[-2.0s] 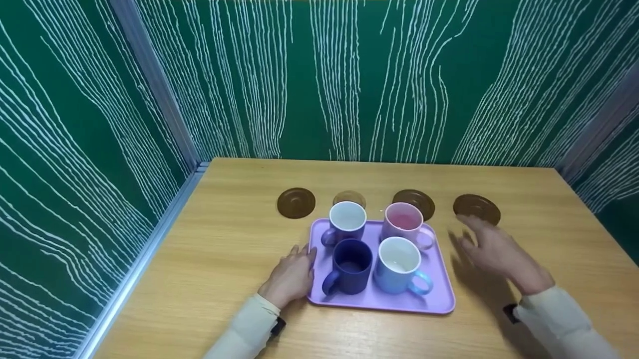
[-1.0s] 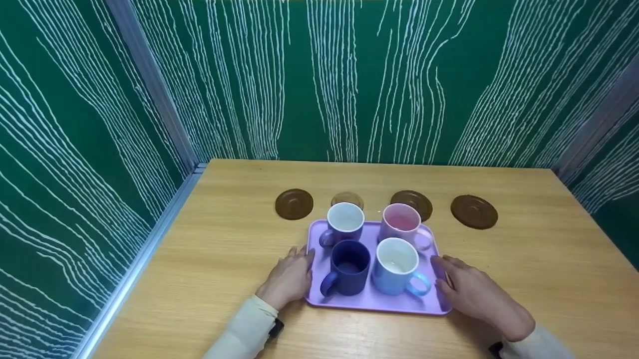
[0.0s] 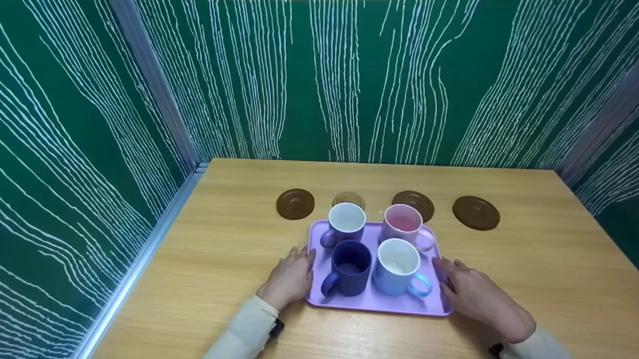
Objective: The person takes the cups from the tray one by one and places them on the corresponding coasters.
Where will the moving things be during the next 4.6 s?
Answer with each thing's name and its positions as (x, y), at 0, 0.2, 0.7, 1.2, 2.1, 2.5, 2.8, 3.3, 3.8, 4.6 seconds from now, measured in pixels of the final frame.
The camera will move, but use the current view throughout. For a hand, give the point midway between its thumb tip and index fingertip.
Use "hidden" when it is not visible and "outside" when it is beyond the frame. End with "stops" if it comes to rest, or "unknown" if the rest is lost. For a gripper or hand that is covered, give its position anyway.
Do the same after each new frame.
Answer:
purple mug with white inside: (346, 222) (346, 222) (346, 222) (346, 222) (346, 223) (346, 223) (346, 223) (347, 223) (345, 222) (324, 190)
left hand: (326, 257) (326, 257) (326, 257) (325, 251) (344, 236) (344, 237) (343, 237) (343, 236) (342, 235) (326, 204)

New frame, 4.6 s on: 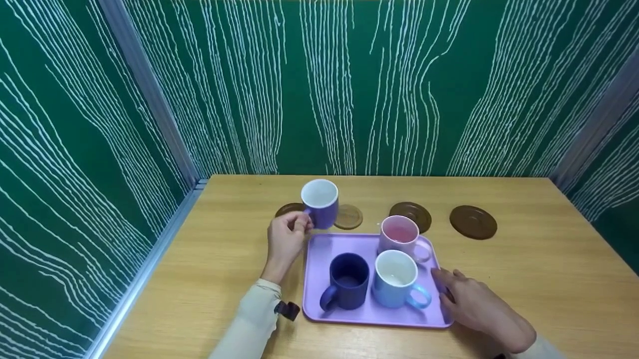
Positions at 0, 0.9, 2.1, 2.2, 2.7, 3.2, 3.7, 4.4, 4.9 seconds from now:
purple mug with white inside: (321, 203) (290, 194) (291, 201) stops
left hand: (322, 217) (303, 204) (305, 211) (305, 211) (305, 211) (299, 207) (277, 195) (321, 237) (337, 279)

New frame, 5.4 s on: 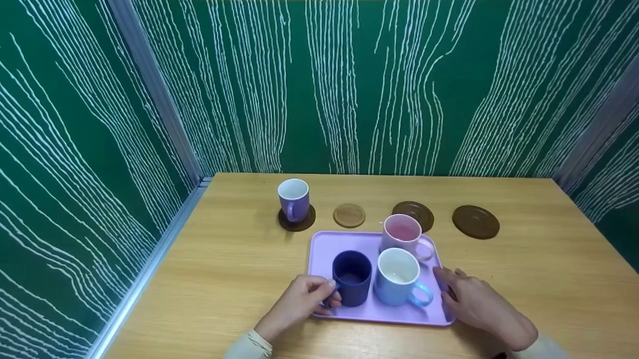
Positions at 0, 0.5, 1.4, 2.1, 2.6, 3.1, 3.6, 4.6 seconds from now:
dark navy mug: (351, 278) (351, 278) (353, 271) (355, 228) (349, 199) (347, 190) (349, 191) (350, 194)
left hand: (350, 290) (350, 294) (353, 286) (360, 247) (361, 216) (365, 205) (367, 205) (370, 208)

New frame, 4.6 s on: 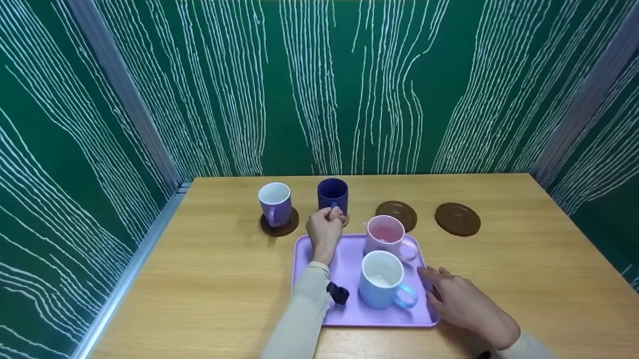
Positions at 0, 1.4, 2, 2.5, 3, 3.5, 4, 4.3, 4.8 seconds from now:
left hand: (353, 209) (354, 214) (353, 214) (353, 213) (342, 207) (342, 194) (331, 213) (330, 231) (321, 253)

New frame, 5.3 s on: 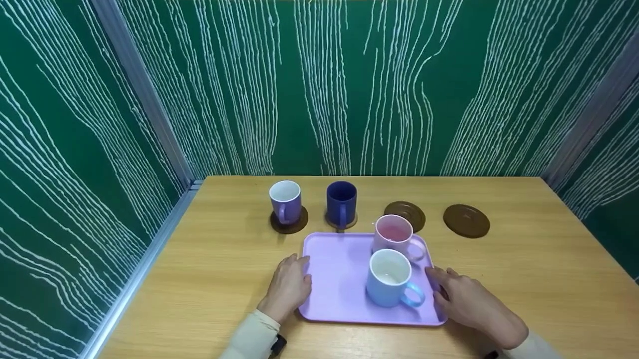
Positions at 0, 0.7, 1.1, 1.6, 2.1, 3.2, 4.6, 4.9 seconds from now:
pink mug: (392, 235) (392, 235) (392, 235) (392, 235) (394, 235) (393, 234) (412, 194) (411, 198)
right hand: (441, 281) (440, 280) (442, 281) (444, 255) (427, 240) (427, 246) (429, 205) (425, 210)

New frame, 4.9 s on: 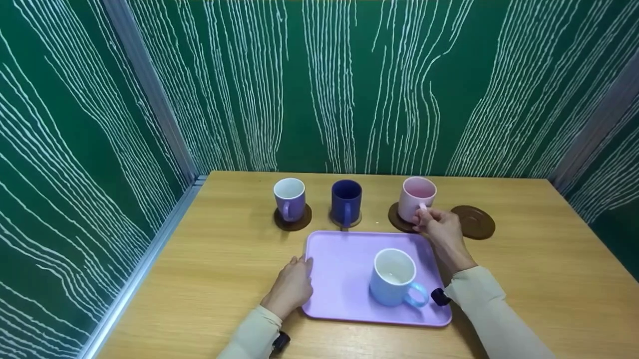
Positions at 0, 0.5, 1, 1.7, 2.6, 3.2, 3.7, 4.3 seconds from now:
right hand: (430, 210) (425, 212) (424, 212) (438, 214) (432, 285) (429, 294) stops

